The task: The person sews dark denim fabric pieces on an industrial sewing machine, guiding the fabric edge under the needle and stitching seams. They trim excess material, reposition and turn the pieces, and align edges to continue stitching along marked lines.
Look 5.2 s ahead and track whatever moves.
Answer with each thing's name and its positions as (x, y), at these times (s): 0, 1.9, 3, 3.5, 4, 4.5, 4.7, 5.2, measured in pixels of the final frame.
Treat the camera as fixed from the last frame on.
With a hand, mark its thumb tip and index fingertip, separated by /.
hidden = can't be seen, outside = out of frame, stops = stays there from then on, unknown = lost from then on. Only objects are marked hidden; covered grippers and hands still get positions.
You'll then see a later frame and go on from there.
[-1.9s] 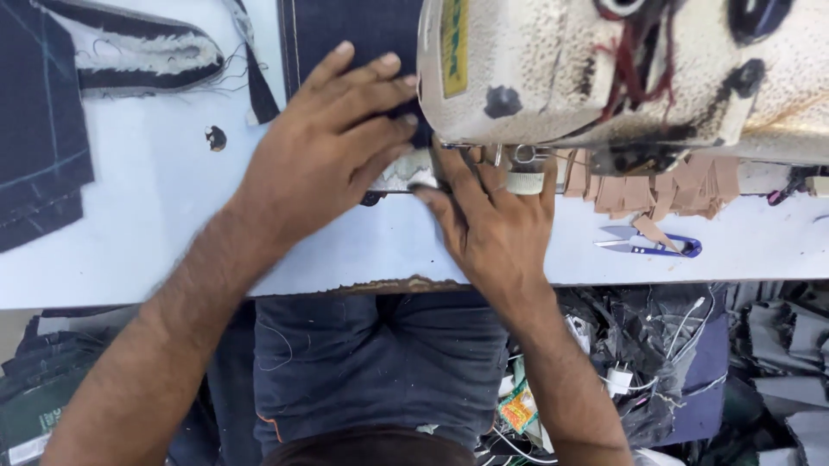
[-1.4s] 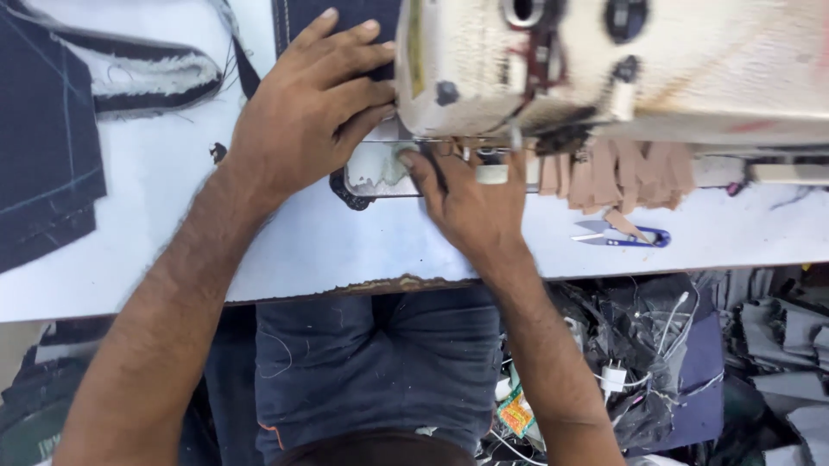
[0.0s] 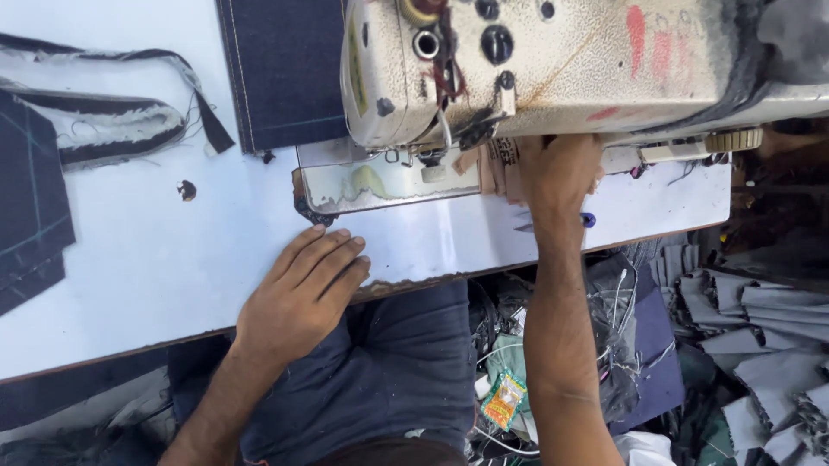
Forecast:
dark denim pocket piece: (29, 197) (29, 197) (29, 197) (29, 197) (29, 197) outside outside outside
tan fabric strip: hidden hidden (343, 247) (334, 254) (326, 244) (326, 252) (332, 254) (336, 256)
left hand: (352, 285)/(359, 263) (409, 267)/(412, 245) (314, 193)/(327, 162) (302, 201)/(319, 166) outside outside outside outside

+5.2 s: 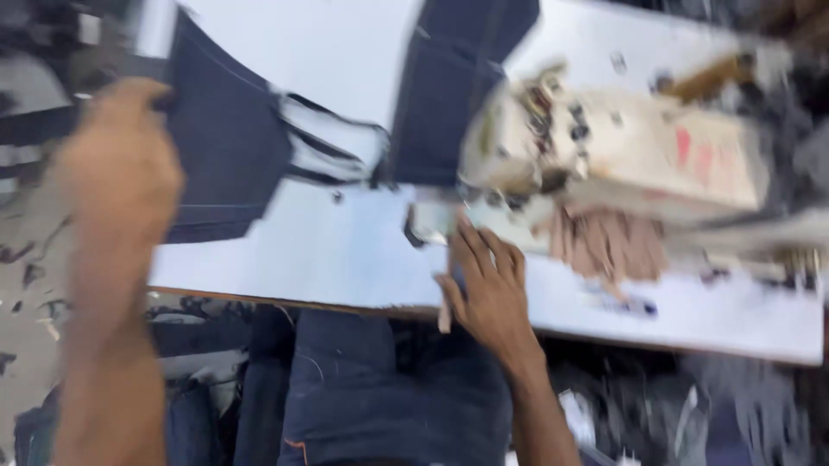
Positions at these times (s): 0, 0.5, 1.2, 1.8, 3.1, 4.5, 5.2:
dark denim pocket piece: (218, 142) (370, 228) (409, 268) (447, 333) (450, 264) (439, 260) (434, 253)
tan fabric strip: (452, 269) (461, 272) (471, 241) (467, 218) hidden hidden hidden
left hand: (150, 127)/(158, 105) (309, 244)/(313, 210) (410, 207)/(413, 182) (447, 277)/(457, 263) (447, 199)/(454, 189) (450, 228)/(455, 195) (446, 217)/(457, 191)
right hand: (442, 277)/(458, 236) (449, 278)/(468, 239) (466, 273)/(473, 232) (453, 271)/(464, 232) (454, 277)/(461, 240) (456, 244)/(464, 210) (460, 233)/(470, 201)

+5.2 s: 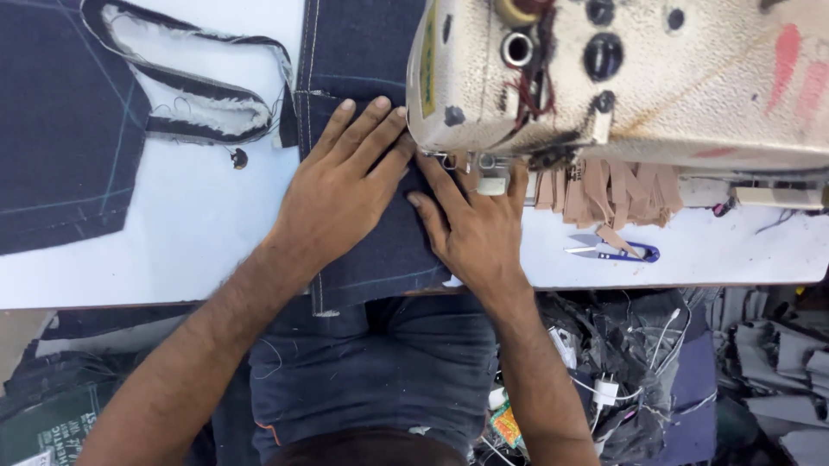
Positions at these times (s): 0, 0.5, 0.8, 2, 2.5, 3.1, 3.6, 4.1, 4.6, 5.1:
dark denim pocket piece: (386, 220) (389, 196) (384, 206) (377, 205) (376, 203) (375, 202) (371, 200) (367, 168) (371, 139) (366, 72)
left hand: (395, 174)/(405, 136) (391, 253)/(405, 219) (391, 309)/(406, 257) (384, 292)/(387, 275) (384, 289)/(383, 273) (381, 292)/(382, 274) (390, 307)/(384, 274) (384, 282)/(387, 262) (385, 252)/(392, 237) (395, 177)/(396, 169)
right hand: (415, 194)/(423, 149) (438, 269)/(435, 242) (437, 274)/(436, 258) (391, 305)/(401, 281) (393, 302)/(400, 281) (398, 297)/(403, 283) (412, 295)/(414, 274) (412, 292)/(417, 264) (412, 275)/(421, 239) (417, 205)/(428, 172)

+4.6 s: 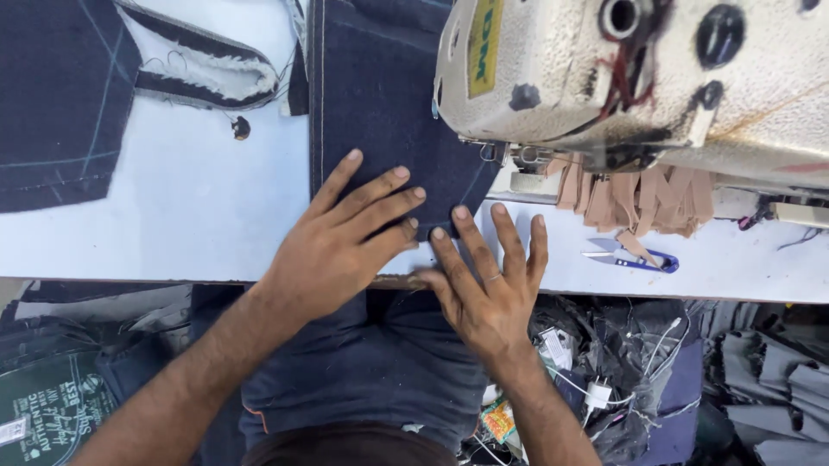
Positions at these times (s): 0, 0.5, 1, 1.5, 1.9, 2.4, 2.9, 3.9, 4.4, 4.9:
dark denim pocket piece: (395, 123) (396, 46) (401, 5) (384, 52) stops
dark denim pocket piece: (58, 101) (58, 101) (58, 101) (58, 101) (58, 101) (58, 101) (58, 101) (46, 99) (85, 104) (193, 163)
tan fabric strip: hidden hidden hidden hidden hidden (445, 301) (425, 257) (425, 238) (424, 242) (420, 278)
left hand: (398, 247)/(406, 232) (413, 167)/(414, 158) (420, 113)/(424, 98) (390, 253)/(389, 248) (416, 330)/(419, 317) (429, 306)/(442, 283) (428, 193)/(441, 172) outside outside unknown
right hand: (424, 273)/(436, 235) (435, 198)/(449, 163) (445, 159)/(457, 139) (605, 193)/(595, 179) (665, 179)/(670, 170) (455, 303)/(468, 309) (426, 290)/(427, 267) (418, 249)/(428, 204) (420, 246)/(434, 193) (421, 241)/(439, 190)

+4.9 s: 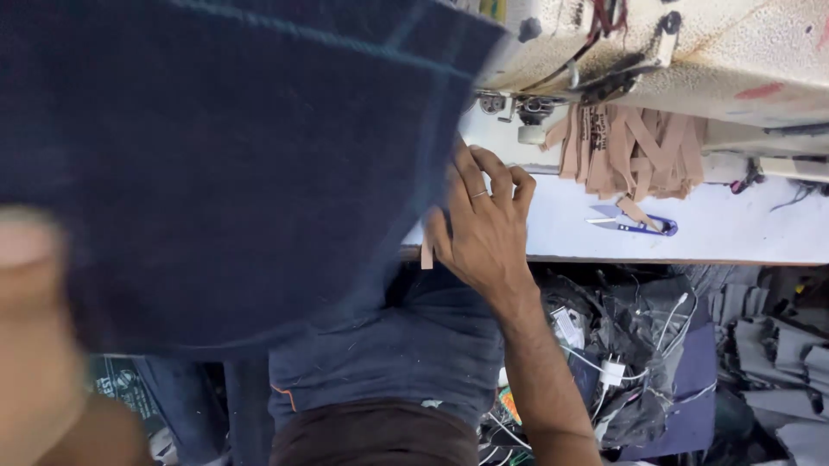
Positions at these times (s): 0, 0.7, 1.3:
dark denim pocket piece: (226, 142) (371, 219) (440, 278)
tan fabric strip: (430, 239) (443, 136) (444, 138)
right hand: (430, 206)/(446, 158) (448, 220)/(444, 152) (427, 217)/(440, 165)

